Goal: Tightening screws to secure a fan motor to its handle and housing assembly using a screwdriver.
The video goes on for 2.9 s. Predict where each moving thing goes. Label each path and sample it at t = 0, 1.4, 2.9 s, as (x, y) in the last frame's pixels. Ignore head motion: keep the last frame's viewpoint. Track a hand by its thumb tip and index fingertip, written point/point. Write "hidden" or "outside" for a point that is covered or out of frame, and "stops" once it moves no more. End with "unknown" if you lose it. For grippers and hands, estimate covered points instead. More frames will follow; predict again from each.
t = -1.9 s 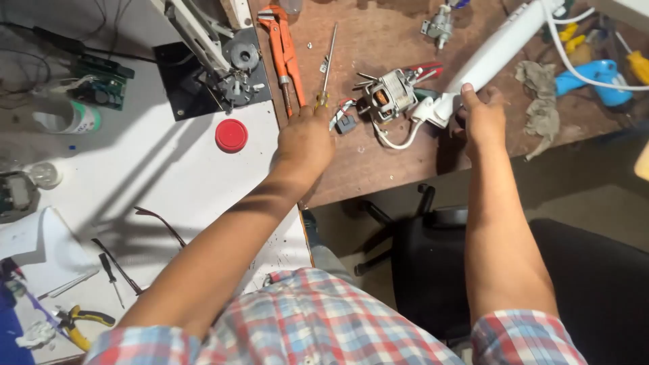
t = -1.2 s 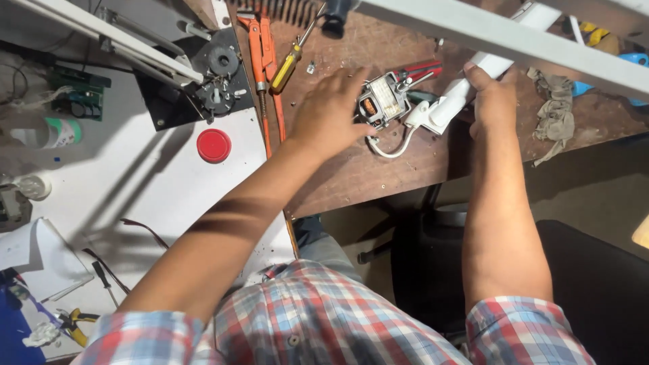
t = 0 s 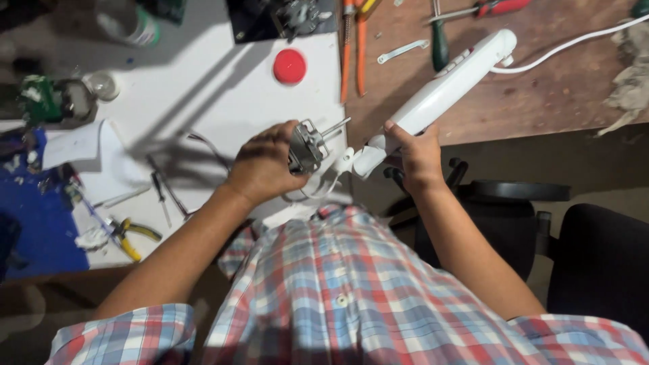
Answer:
metal fan motor: (306, 148) (232, 154) (232, 154)
white fan handle housing: (441, 93) (369, 126) (372, 125)
left hand: (310, 172)/(295, 123) (256, 220)/(251, 208) (272, 199)/(278, 201)
right hand: (383, 117)/(416, 119) (351, 168)/(360, 164) (341, 162)/(340, 141)

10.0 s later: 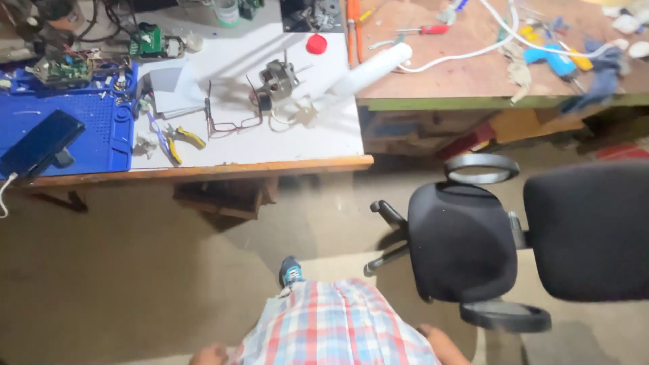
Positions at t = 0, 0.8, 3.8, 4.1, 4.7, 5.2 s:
black office chair: (517, 238) (464, 210) hidden hidden (444, 182) (444, 182)
right hand: (411, 330)/(409, 330) (446, 158)/(457, 159) unknown

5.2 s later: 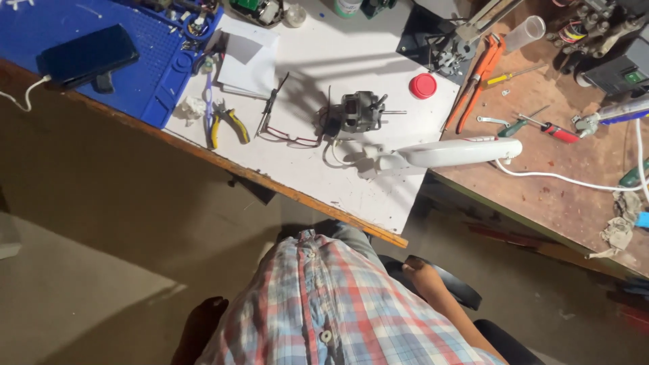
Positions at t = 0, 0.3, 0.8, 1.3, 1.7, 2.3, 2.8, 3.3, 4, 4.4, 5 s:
metal fan motor: (361, 112) (361, 112) (361, 112) (361, 112) (361, 112) (361, 112) (361, 112) (367, 114) (402, 125) (421, 133) (422, 154)
white fan handle housing: (452, 153) (452, 153) (452, 153) (452, 153) (452, 153) (452, 153) (452, 153) (443, 158) (513, 159) (530, 142) (542, 136)
left hand: (231, 320)/(225, 315) (248, 249)/(249, 246) (315, 174)/(314, 191) (312, 163)/(313, 190) (313, 164)/(316, 190) (317, 161)/(321, 190) (318, 162)/(323, 189) (370, 141)/(366, 96) (420, 139)/(387, 120) (446, 126)/(406, 128) (437, 131)/(392, 145)
right hand: (405, 266)/(403, 271) (413, 256)/(414, 253) (467, 218)/(461, 216) (490, 182)/(481, 186) (492, 178)/(483, 185) (493, 178)/(483, 185) (494, 174)/(487, 183) (440, 178)/(443, 149) (515, 168)/(503, 149) (544, 146)/(533, 127) (516, 187)/(520, 178)

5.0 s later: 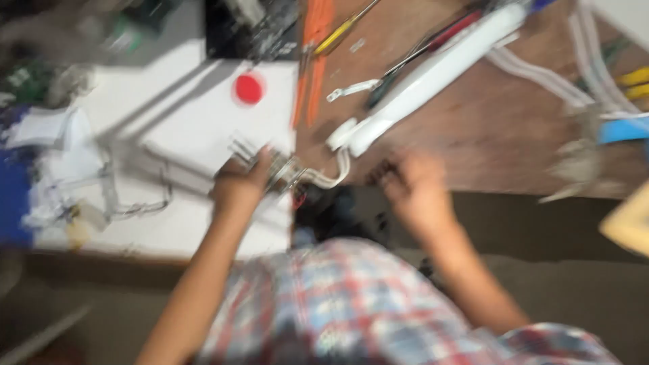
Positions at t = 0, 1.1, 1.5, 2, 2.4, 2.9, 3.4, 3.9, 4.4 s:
metal fan motor: (276, 170) (277, 172) (277, 172) (277, 172) (277, 172) (276, 174) (278, 154) stops
small grey gearbox: hidden hidden hidden (523, 29) (387, 169) (316, 205) (307, 190) (309, 182) (308, 167)
left hand: (268, 147)/(248, 169) (255, 203)/(236, 204) (253, 207)/(243, 209) (238, 206)/(230, 205) (251, 205)/(245, 164) (266, 207)/(289, 146) (277, 191)/(292, 138) (274, 182)/(290, 133) (275, 183)/(292, 134)
right hand: (385, 176)/(386, 163) (522, 3)/(517, 13) (529, 3)/(525, 11) (535, 43)/(536, 43) (398, 172)/(392, 172) (323, 216)/(322, 204) (315, 209)/(318, 198) (309, 201)/(325, 185) (307, 186)/(321, 162)

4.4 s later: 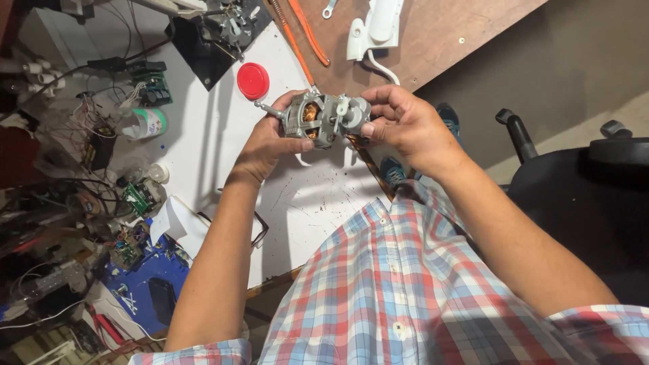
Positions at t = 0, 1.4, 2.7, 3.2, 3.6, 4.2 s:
small grey gearbox: (354, 113) (405, 108) (395, 121) (361, 111) (361, 110) (346, 109)
left hand: (325, 151)/(312, 91) (326, 153)/(315, 98) (328, 153)/(314, 99) (327, 153)/(313, 98) (306, 150)/(307, 98) (304, 150)/(307, 100)
right hand: (359, 130)/(360, 95) (417, 116)/(409, 97) (405, 131)/(399, 109) (371, 122)/(367, 90) (374, 122)/(363, 88) (355, 120)/(349, 94)

